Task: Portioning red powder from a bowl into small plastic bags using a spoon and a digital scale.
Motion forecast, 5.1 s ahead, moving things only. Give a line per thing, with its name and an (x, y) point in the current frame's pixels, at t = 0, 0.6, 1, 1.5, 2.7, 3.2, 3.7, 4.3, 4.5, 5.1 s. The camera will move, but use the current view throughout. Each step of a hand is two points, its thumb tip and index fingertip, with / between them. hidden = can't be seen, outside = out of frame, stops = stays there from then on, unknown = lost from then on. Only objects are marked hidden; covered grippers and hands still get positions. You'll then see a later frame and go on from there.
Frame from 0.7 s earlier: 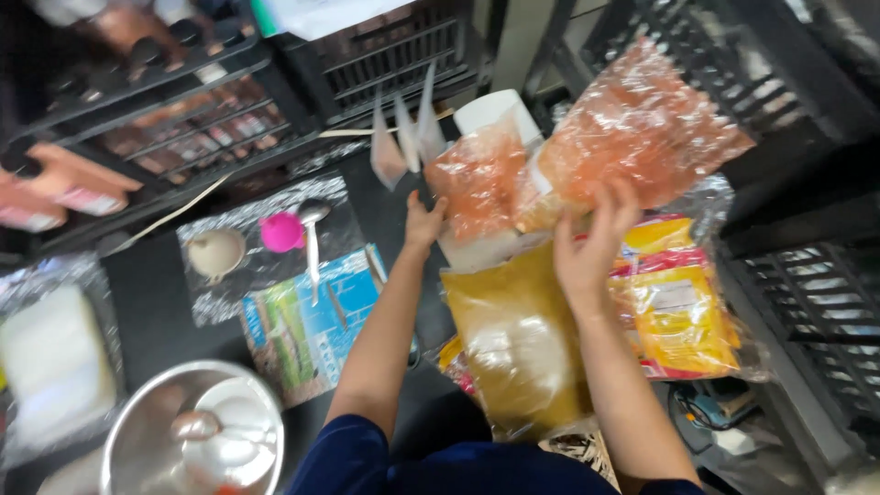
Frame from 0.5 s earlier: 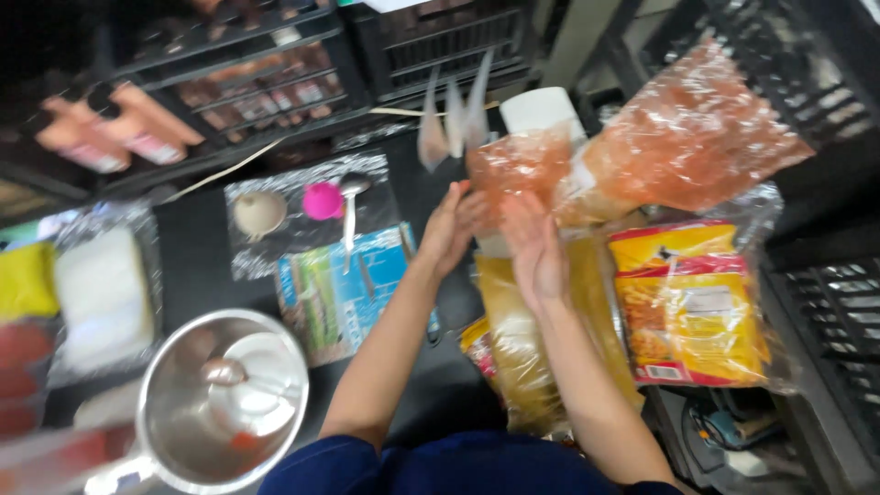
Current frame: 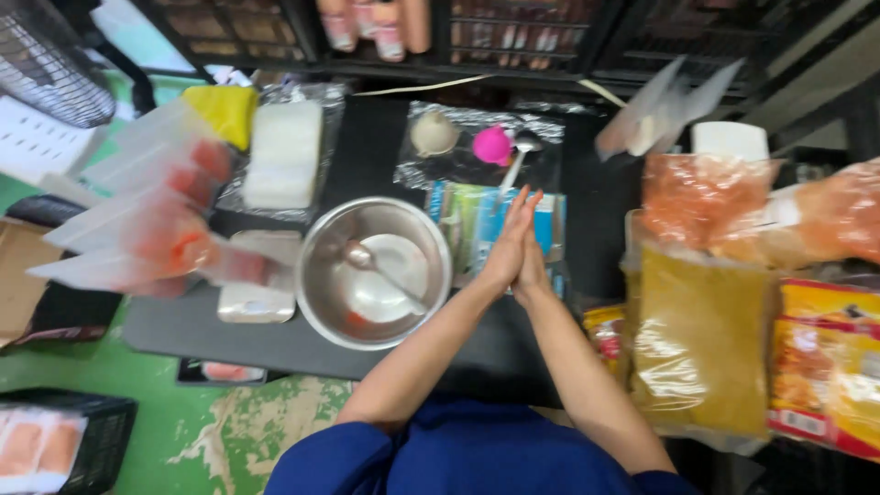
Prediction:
metal spoon: (381, 272) (407, 266) (383, 255) (193, 259) (394, 274) (391, 274) (388, 275) (388, 275) (388, 275) (389, 265)
translucent funnel with red residue: (176, 245) (176, 245) (176, 245) (173, 267) (158, 256) (237, 280) (434, 176) (470, 156) stops
left hand: (512, 191)/(529, 173) (325, 320)/(325, 317) (234, 319)/(135, 274) (213, 290)/(100, 242) (196, 286)/(109, 228) (259, 327)/(206, 234) (326, 298)/(282, 232) (338, 306)/(320, 266) (374, 298)/(358, 260) (369, 290)/(360, 264)
right hand: (530, 210)/(515, 200) (426, 279)/(431, 284) (399, 277)/(406, 272) (229, 275)/(212, 268) (406, 298)/(411, 294) (287, 299)/(286, 268) (464, 195)/(460, 200) (486, 177)/(485, 174) (489, 172)/(489, 174) (409, 299)/(411, 300)

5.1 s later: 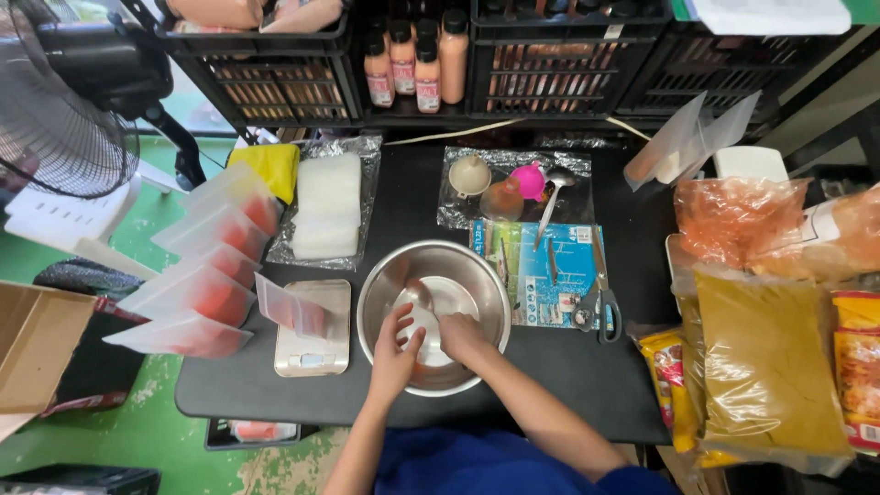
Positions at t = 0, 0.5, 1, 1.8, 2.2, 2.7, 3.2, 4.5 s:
metal spoon: (428, 305) (562, 245) (557, 237) (560, 244) stops
small plastic pouch of red powder: (294, 311) (294, 311) (294, 311) (296, 328) (246, 327) (305, 328) (542, 310) (551, 135)
left hand: (423, 330)/(412, 305) (435, 331)/(433, 311) (411, 336)/(419, 329) (277, 305)/(276, 290) (259, 304)/(258, 316) (305, 288)/(307, 311) (442, 282)/(445, 271) (355, 272)/(377, 257)
right hand: (448, 339)/(448, 339) (562, 277)/(565, 265) (532, 264)/(553, 242) (267, 294)/(282, 295) (215, 300)/(235, 300) (343, 335)/(349, 342) (574, 290)/(575, 297) (368, 212)/(366, 203)

